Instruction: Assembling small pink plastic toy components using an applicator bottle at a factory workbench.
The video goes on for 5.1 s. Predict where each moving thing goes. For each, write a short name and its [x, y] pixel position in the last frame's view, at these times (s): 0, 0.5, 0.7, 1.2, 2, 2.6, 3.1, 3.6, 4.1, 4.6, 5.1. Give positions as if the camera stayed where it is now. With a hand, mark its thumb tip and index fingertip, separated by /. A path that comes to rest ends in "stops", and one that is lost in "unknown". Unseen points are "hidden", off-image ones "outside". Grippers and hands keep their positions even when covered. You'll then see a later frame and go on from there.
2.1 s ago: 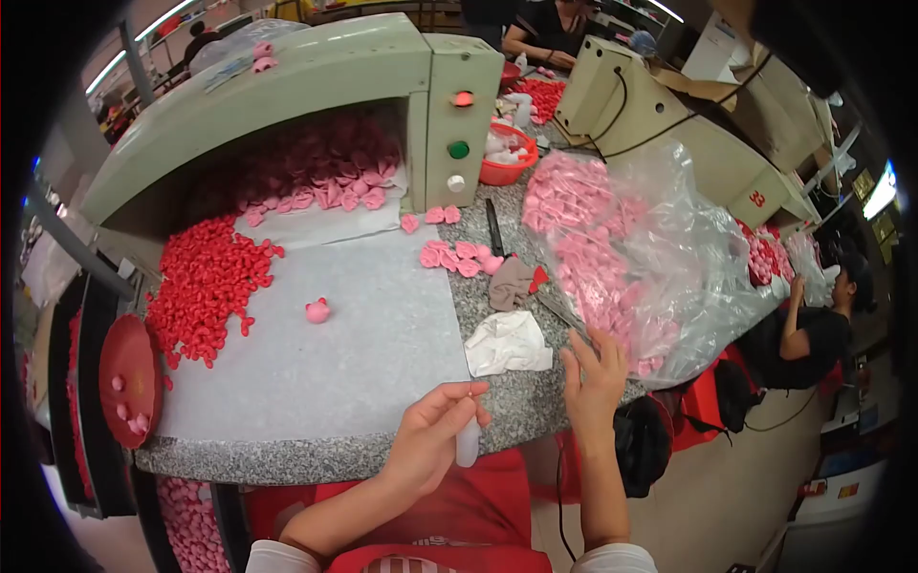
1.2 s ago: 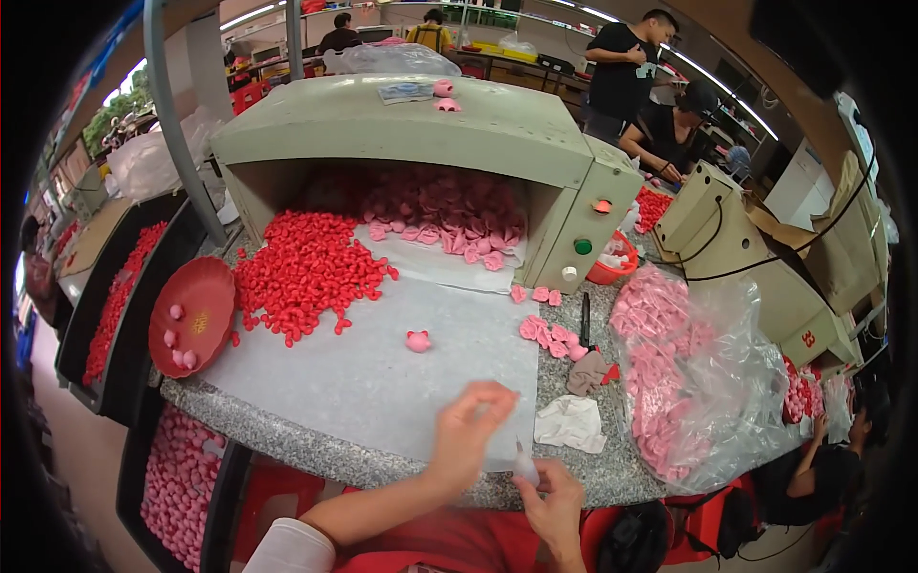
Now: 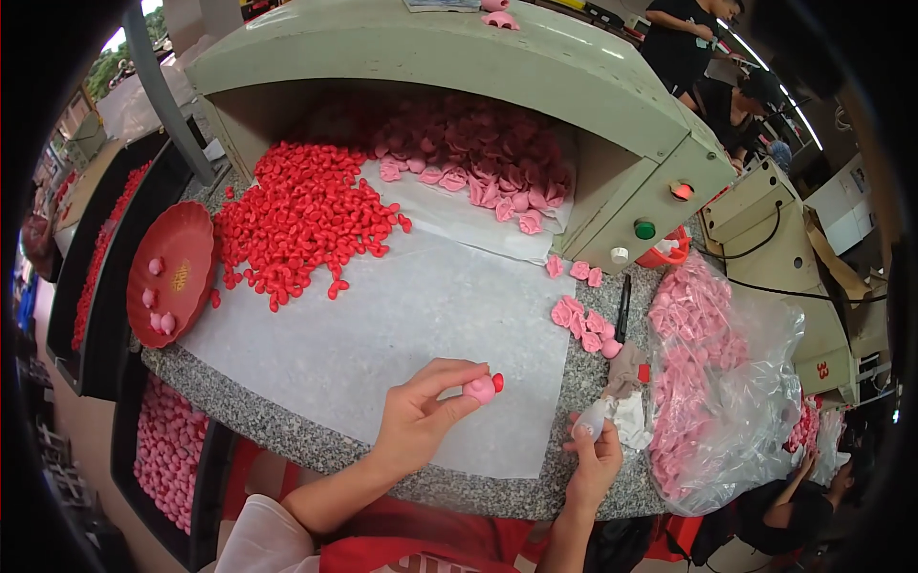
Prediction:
small translucent applicator bottle: [591, 421] [586, 421] [585, 422] [585, 422] [583, 424] [583, 392] stops
round pink toy figure with red part: [482, 387] [481, 397] [483, 392] [473, 394] [485, 397] [476, 406] [530, 443] [533, 467] [521, 450] [526, 457] [532, 464]
crumpled white tissue: [630, 420] [630, 420] [630, 420] [630, 420] [630, 420] [630, 420] [583, 456] [646, 431] [621, 443] [542, 457] [643, 435]
left hand: [478, 401]/[487, 372] [485, 407]/[482, 380] [481, 401]/[486, 369] [473, 404]/[488, 366] [473, 409]/[496, 365] [466, 409]/[487, 374] [518, 435]/[536, 422] [525, 451]/[546, 445] [506, 435]/[530, 428] [520, 446]/[539, 436] [522, 450]/[544, 442]

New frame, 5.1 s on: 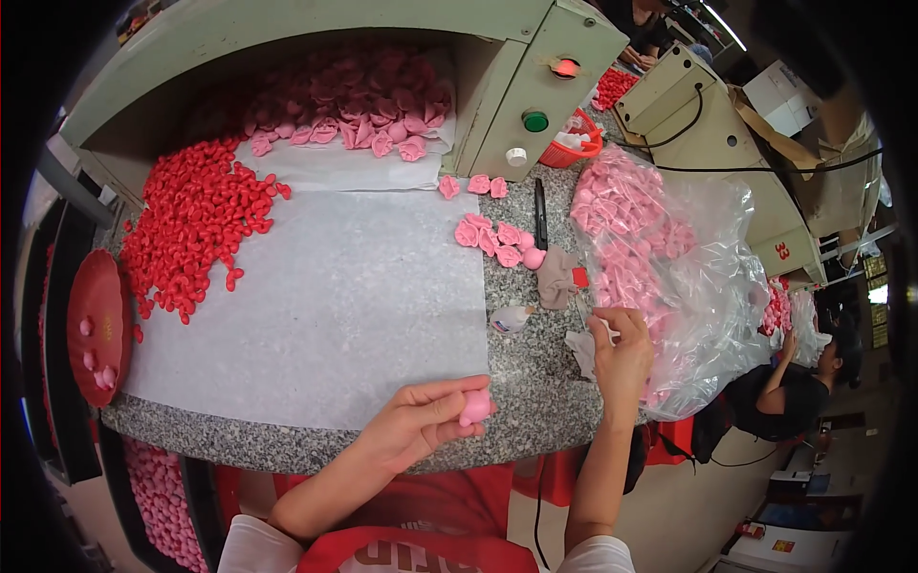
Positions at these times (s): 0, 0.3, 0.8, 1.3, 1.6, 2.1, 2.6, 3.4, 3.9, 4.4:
round pink toy figure with red part: [475, 407] [456, 391] [463, 387] [460, 387] [464, 393] [466, 400] [467, 404] [435, 377] stops
black utility knife: [541, 213] [541, 213] [541, 213] [541, 213] [541, 213] [541, 213] [541, 213] [600, 203] [499, 387] [512, 395]
small flat red piece: [579, 276] [581, 278] [583, 280] [583, 284] [565, 310] [519, 372] [562, 350] [570, 307] stops
left hand: [455, 395]/[480, 379] [435, 376]/[462, 363] [438, 373]/[467, 362] [438, 374]/[468, 363] [444, 383]/[471, 372] [446, 383]/[474, 379] [447, 388]/[476, 385] [407, 361]/[447, 356] [405, 358]/[443, 352] [401, 355]/[437, 349]
right hand: [597, 319]/[603, 311] [578, 274]/[581, 269] [581, 287]/[589, 277] [589, 292]/[594, 285] [482, 397]/[481, 388] [526, 378]/[534, 370] [570, 354]/[573, 348] [590, 226]/[590, 228] [508, 412]/[496, 416] [517, 410]/[504, 396]

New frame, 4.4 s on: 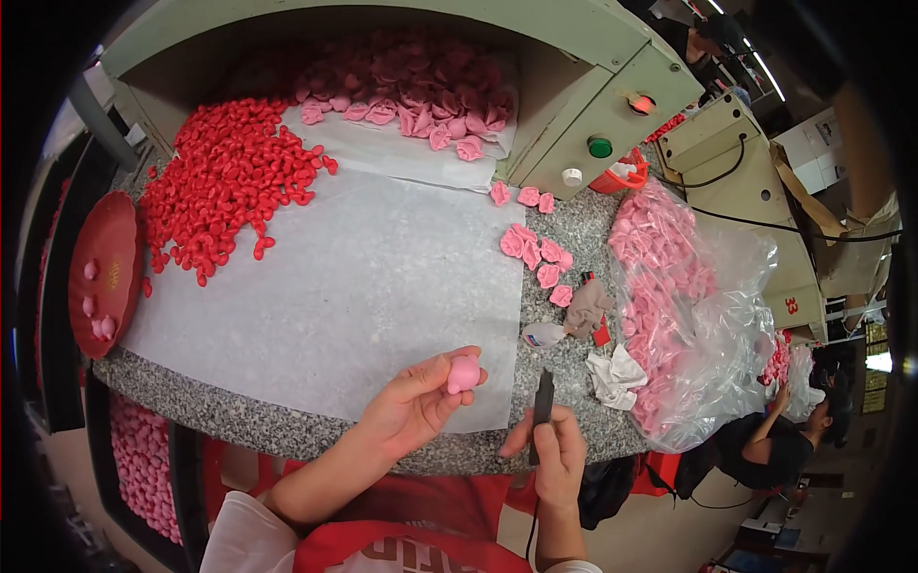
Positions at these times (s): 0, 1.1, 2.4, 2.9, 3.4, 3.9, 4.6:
round pink toy figure with red part: [463, 374] [467, 393] [469, 394] [469, 392] [469, 395] [469, 394] hidden
black utility knife: [542, 410] [511, 409] [510, 413] [513, 405] [507, 404] stops
left hand: [434, 355]/[469, 353] [444, 383]/[469, 365] [446, 387]/[471, 368] stops
right hand: [540, 424]/[528, 408] [470, 422]/[511, 417] [470, 423]/[514, 421] [478, 411]/[501, 399] [462, 422]/[505, 409] stops

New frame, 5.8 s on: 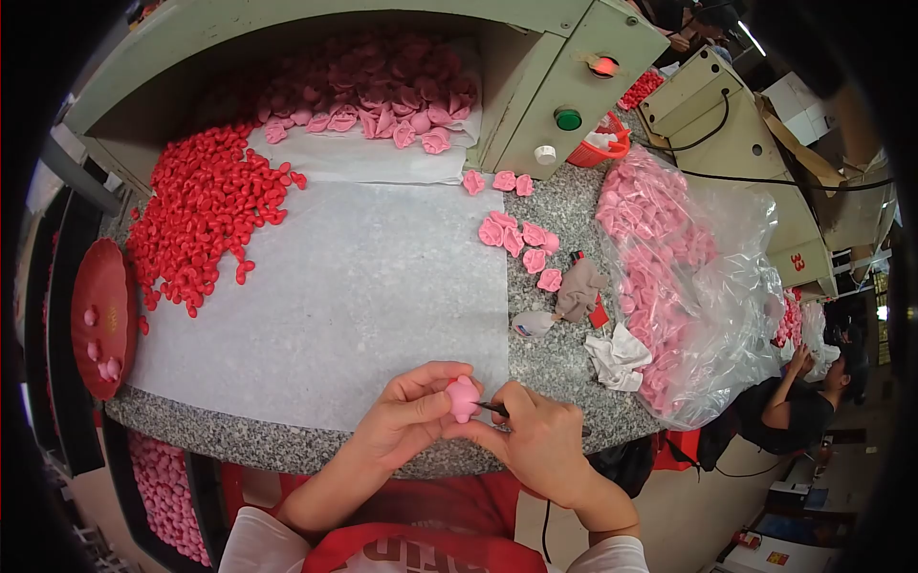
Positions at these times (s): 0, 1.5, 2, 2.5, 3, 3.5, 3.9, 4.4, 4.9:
round pink toy figure with red part: [462, 398] [463, 399] [463, 399] [463, 399] [463, 400] [463, 400] [447, 397] [445, 414] [449, 415]
black utility knife: [498, 408] [500, 411] [500, 412] [500, 411] [497, 409] [497, 409] [509, 409] [482, 418] [483, 420]
right hand: [462, 431]/[503, 410] [459, 436]/[506, 415] [460, 436]/[504, 414] [459, 436]/[505, 414] [463, 426]/[505, 409] [465, 428]/[506, 412] [464, 434]/[512, 411] [444, 445]/[497, 418] [454, 443]/[497, 420]

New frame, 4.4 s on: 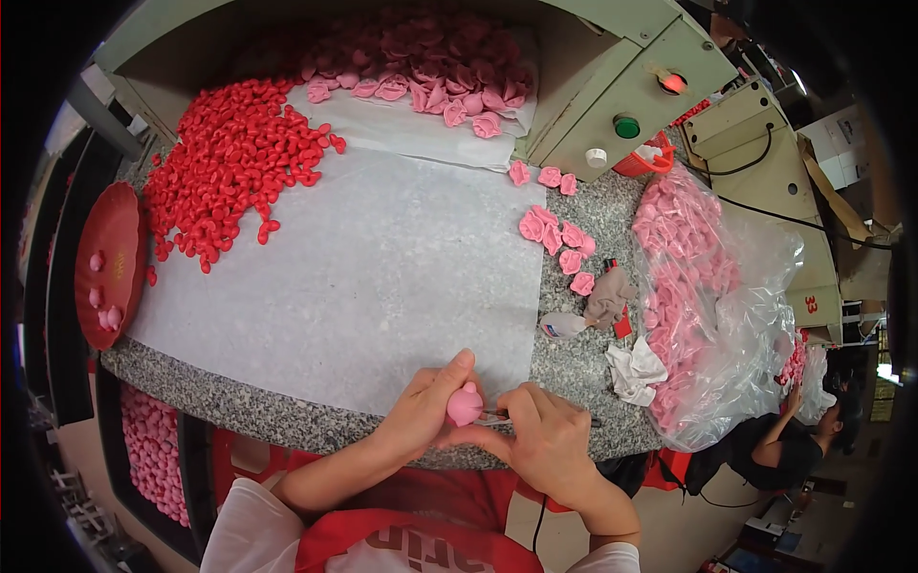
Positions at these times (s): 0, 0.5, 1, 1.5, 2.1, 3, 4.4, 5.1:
round pink toy figure with red part: [465, 405] [467, 406] [468, 408] [475, 395] [488, 392] hidden hidden [488, 392]
black utility knife: [502, 414] [501, 415] [502, 419] [535, 407] [529, 409] [521, 410] stops
left hand: [463, 348]/[477, 408] [464, 353]/[474, 404] [465, 355]/[473, 406] [449, 356]/[489, 389] [464, 385]/[492, 358] unknown
right hand: [459, 437]/[517, 416] [468, 435]/[516, 418] [461, 436]/[523, 426] [482, 420]/[527, 406] stops

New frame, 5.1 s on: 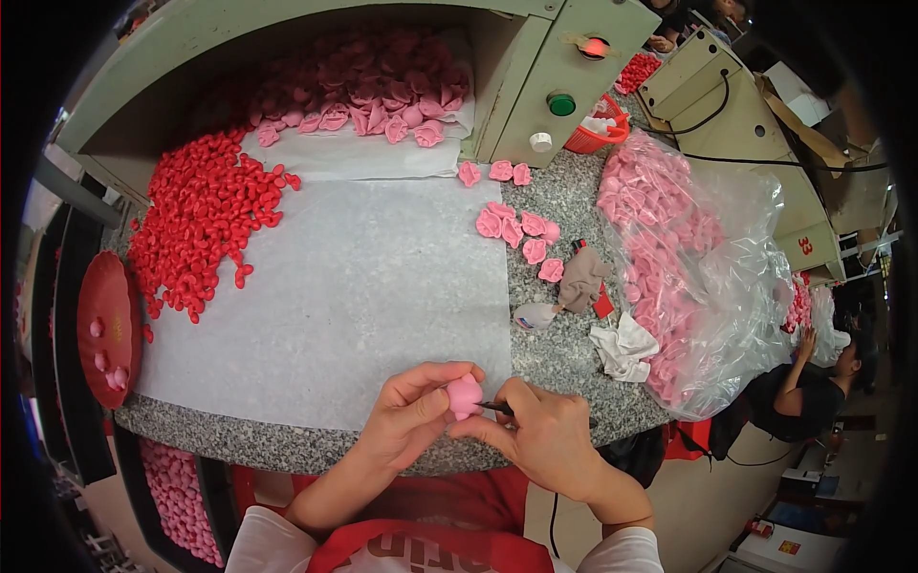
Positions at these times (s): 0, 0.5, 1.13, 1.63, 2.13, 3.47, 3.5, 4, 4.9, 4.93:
black utility knife: [501, 408] [500, 408] [499, 408] [500, 408] [499, 409] [501, 408] [502, 408] [501, 409] [531, 397] [541, 395]
right hand: [463, 428]/[510, 413] [463, 428]/[509, 410] [463, 428]/[510, 410] [465, 429]/[512, 412] [463, 428]/[511, 411] [463, 429]/[513, 411] [463, 429]/[513, 411] [464, 432]/[513, 412] [497, 410]/[522, 397] [513, 399]/[527, 392]

